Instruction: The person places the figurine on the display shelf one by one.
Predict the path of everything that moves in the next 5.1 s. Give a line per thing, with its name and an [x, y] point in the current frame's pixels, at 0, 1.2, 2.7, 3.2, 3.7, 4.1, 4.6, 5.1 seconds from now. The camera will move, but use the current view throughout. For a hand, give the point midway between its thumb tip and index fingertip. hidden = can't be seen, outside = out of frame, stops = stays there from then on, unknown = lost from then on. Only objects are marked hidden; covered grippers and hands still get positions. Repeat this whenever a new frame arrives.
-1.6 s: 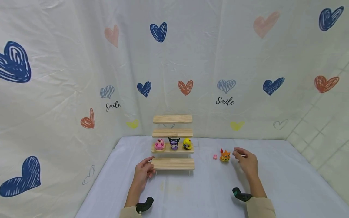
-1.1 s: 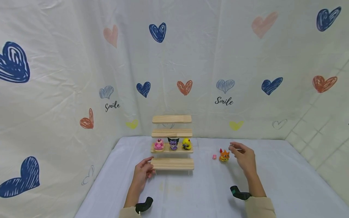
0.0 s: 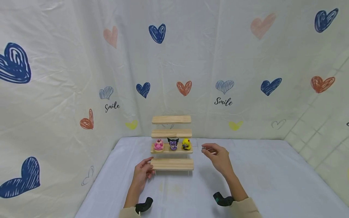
tiny gray figurine: [203, 148] [172, 166] [159, 161] stops
right hand: [207, 149] [175, 167] [162, 162] [162, 162] [164, 162] [177, 164] [196, 158] [220, 148]

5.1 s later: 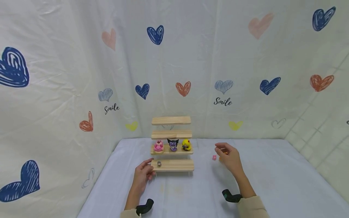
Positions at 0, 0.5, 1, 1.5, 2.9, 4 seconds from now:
orange fox-like figurine: [224, 156] [224, 156] [224, 156] [224, 156] [218, 145] [188, 158]
right hand: [221, 148] [231, 148] [230, 154] [229, 156] [222, 145] [192, 159]

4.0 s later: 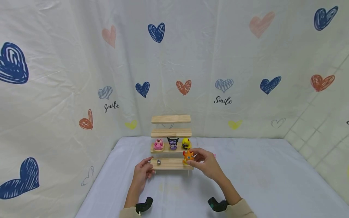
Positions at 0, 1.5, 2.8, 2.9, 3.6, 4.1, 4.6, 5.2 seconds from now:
orange fox-like figurine: [188, 157] [173, 160] stops
right hand: [192, 158] [175, 160] [175, 161] [177, 161] [196, 162] [214, 152] [221, 151] [219, 154]

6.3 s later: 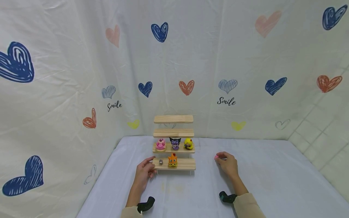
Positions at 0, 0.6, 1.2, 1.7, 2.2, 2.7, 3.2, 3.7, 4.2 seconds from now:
tiny pink figurine: [216, 157] [216, 156] [213, 152] [208, 148] [198, 151] [191, 157] [188, 161] stops
right hand: [222, 158] [222, 157] [218, 152] [212, 148] [202, 152] [194, 157] [191, 161] stops

